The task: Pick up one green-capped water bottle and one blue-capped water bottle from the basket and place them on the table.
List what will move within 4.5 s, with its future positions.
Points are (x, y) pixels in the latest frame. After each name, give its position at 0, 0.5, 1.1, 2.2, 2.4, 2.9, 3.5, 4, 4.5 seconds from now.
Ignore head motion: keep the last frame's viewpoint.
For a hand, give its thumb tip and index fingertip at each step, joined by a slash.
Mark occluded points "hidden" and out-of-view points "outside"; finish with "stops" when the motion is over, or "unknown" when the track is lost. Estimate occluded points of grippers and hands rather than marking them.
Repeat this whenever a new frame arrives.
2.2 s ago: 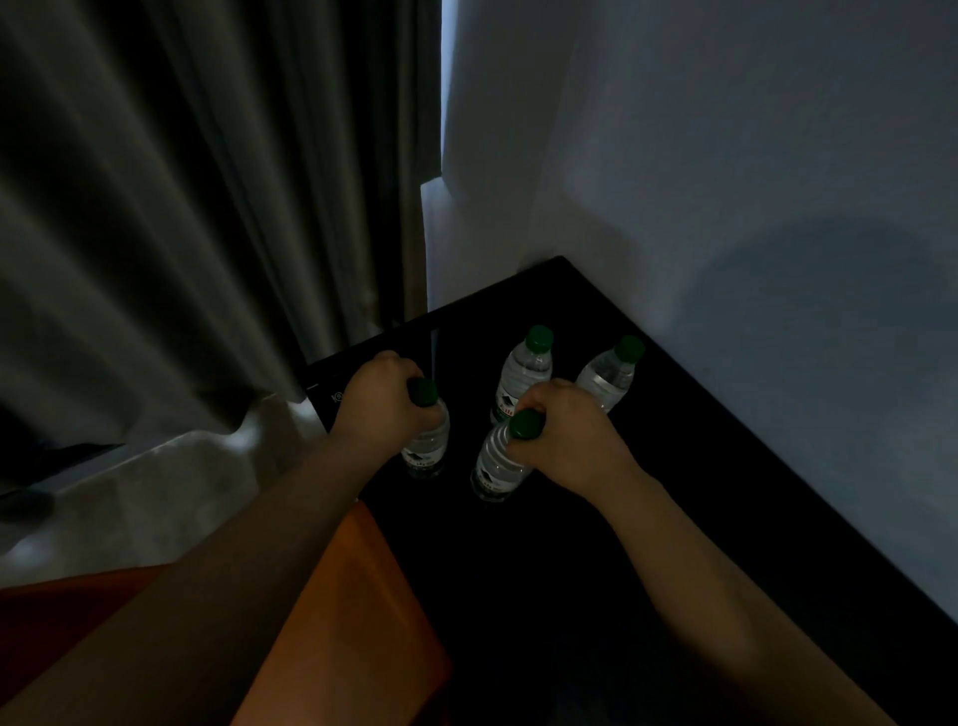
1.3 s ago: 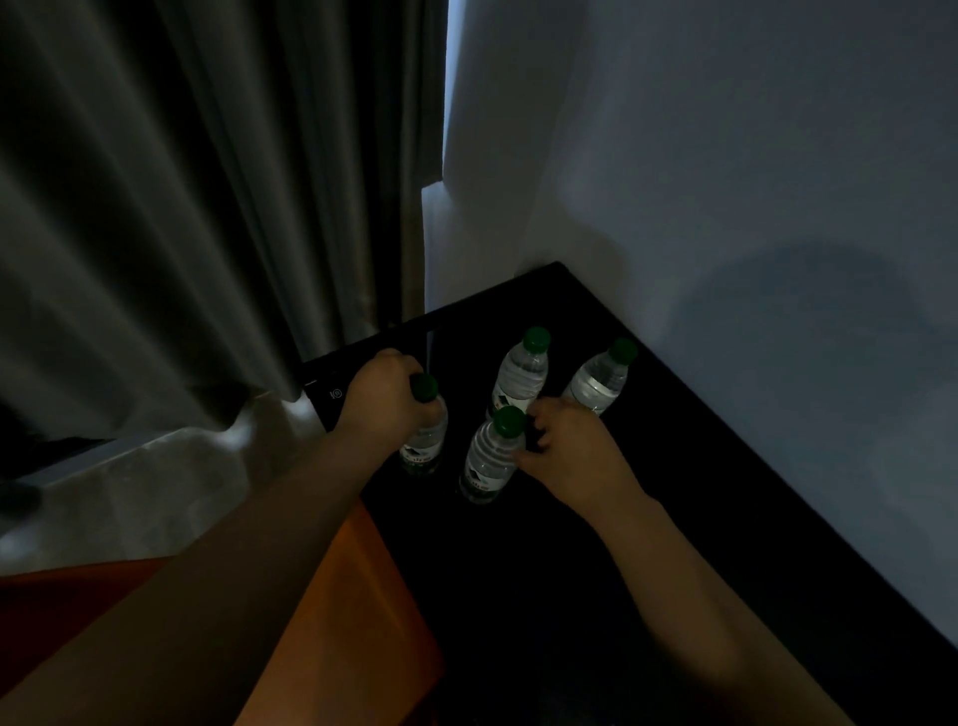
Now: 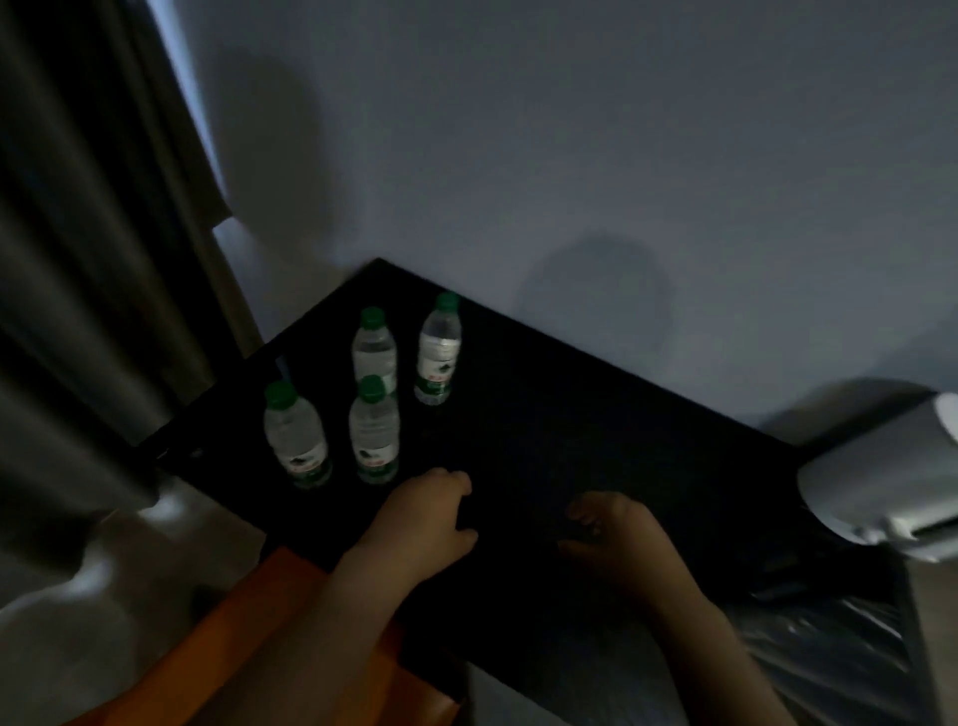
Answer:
left hand: (481, 527)/(477, 487) (795, 649)/(795, 595) outside outside unknown
right hand: (556, 544)/(557, 510) outside/(897, 694) outside unknown

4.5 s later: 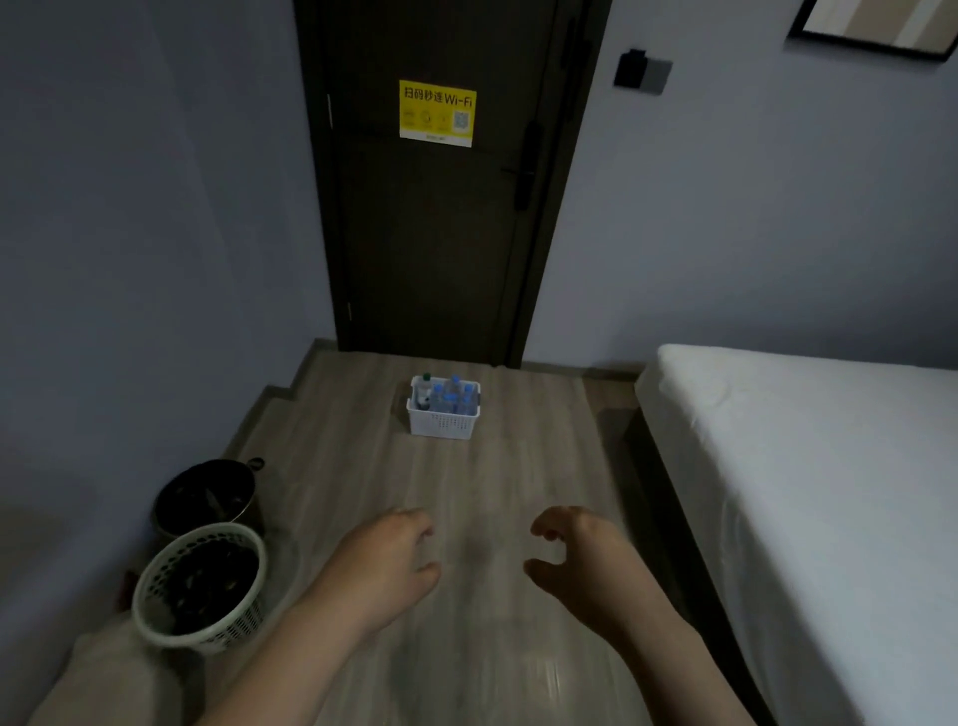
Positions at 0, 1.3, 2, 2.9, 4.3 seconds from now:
left hand: (443, 557)/(439, 524) (455, 288)/(451, 284) (451, 263)/(447, 263) (440, 346)/(437, 339) (432, 380)/(429, 377)
right hand: (521, 561)/(523, 522) (494, 296)/(495, 291) (489, 270)/(488, 269) (469, 337)/(470, 336) (455, 384)/(454, 378)

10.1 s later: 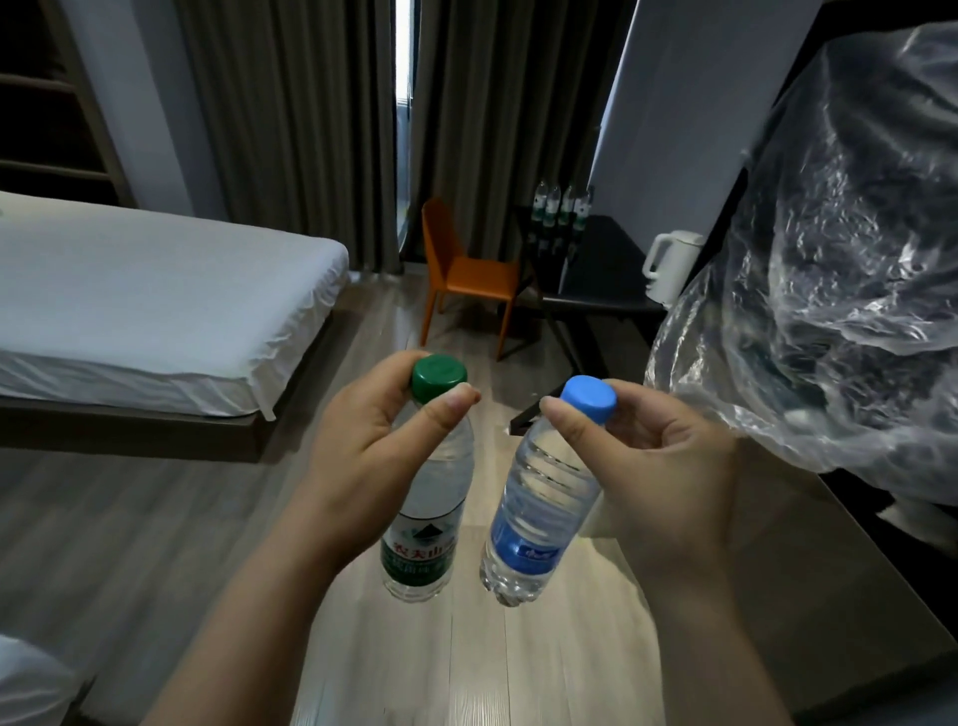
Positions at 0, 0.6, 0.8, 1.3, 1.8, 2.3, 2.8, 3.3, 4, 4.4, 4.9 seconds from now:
green-capped water bottle: (428, 482) (474, 283) (475, 269) (452, 201) (465, 181) (488, 170) (492, 154) (503, 154) (523, 158) (533, 165) (553, 181)
blue-capped water bottle: (543, 495) (533, 280) (530, 263) (491, 192) (495, 174) (516, 163) (512, 151) (520, 157) (537, 154) (543, 155) (563, 170)
left hand: (468, 386)/(476, 388) (497, 214)/(493, 230) (494, 204)/(490, 221) (467, 156)/(466, 165) (478, 140)/(477, 151) (498, 135)/(498, 145) (500, 126)/(501, 134) (512, 128)/(511, 137) (531, 140)/(532, 144) (541, 148)/(541, 153) (561, 166)/(560, 173)
right hand: (548, 406)/(574, 379) (531, 233)/(544, 217) (526, 220)/(537, 208) (495, 163)/(504, 158) (496, 153)/(504, 146) (516, 146)/(522, 141) (515, 139)/(520, 137) (521, 146)/(526, 144) (540, 149)/(545, 145) (549, 157)/(549, 150) (565, 172)/(568, 164)

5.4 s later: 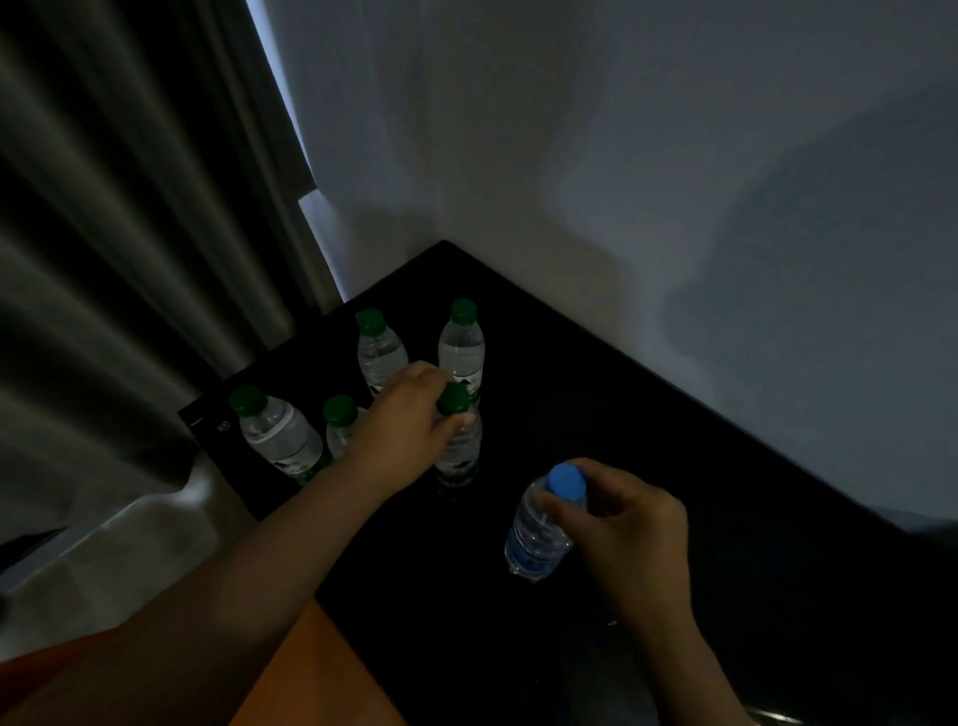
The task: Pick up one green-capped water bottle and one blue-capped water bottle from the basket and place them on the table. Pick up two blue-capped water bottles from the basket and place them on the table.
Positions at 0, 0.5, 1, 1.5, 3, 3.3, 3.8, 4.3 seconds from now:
green-capped water bottle: (457, 437) (457, 430) (462, 430) (462, 429) (441, 461) (441, 461) hidden hidden
blue-capped water bottle: (542, 525) (545, 505) (534, 480) (530, 481) (532, 472) (532, 472) (532, 472) hidden
left hand: (468, 410)/(450, 394) (467, 406)/(450, 388) (473, 401)/(457, 388) (472, 403)/(458, 382) outside/(453, 660) outside unknown
right hand: (544, 509)/(551, 473) (547, 479)/(558, 438) (529, 451)/(537, 428) (519, 459)/(531, 429) outside outside unknown

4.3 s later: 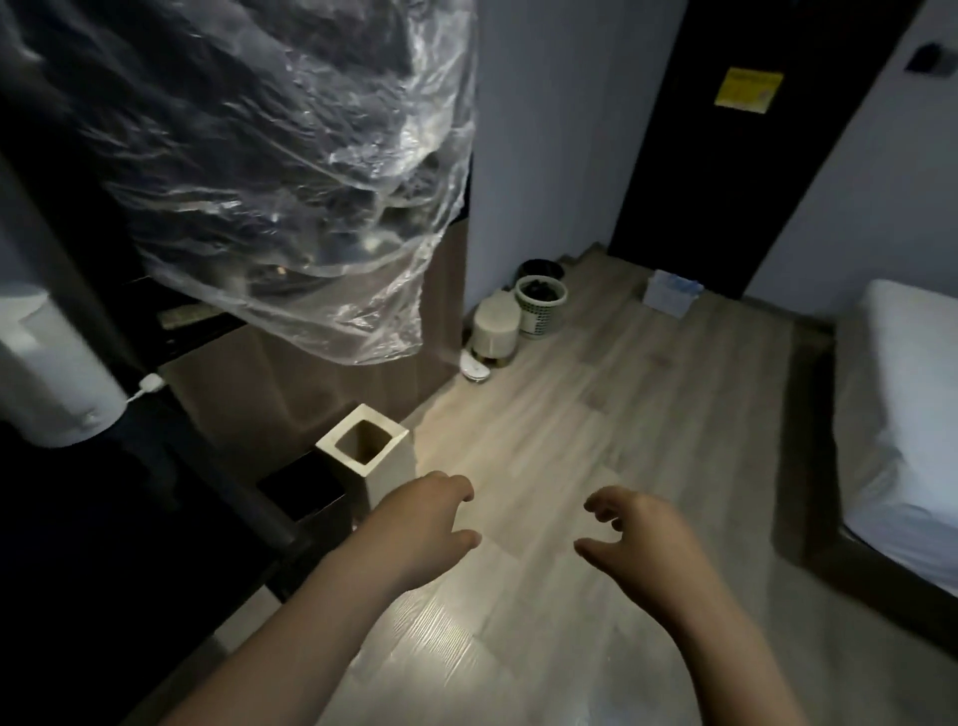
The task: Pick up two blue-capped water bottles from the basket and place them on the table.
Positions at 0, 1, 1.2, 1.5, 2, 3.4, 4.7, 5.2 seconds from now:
left hand: (487, 522)/(479, 482) (605, 320)/(608, 309) (628, 293)/(629, 283) (668, 260)/(665, 254) (678, 222)/(676, 218) (717, 171)/(715, 171) (719, 178)/(715, 181) (699, 221)/(697, 223)
right hand: (574, 544)/(579, 504) (648, 336)/(659, 325) (667, 311)/(677, 301) (702, 272)/(710, 263) (705, 231)/(711, 226) (738, 180)/(741, 179) (743, 183)/(743, 185) (722, 224)/(723, 226)

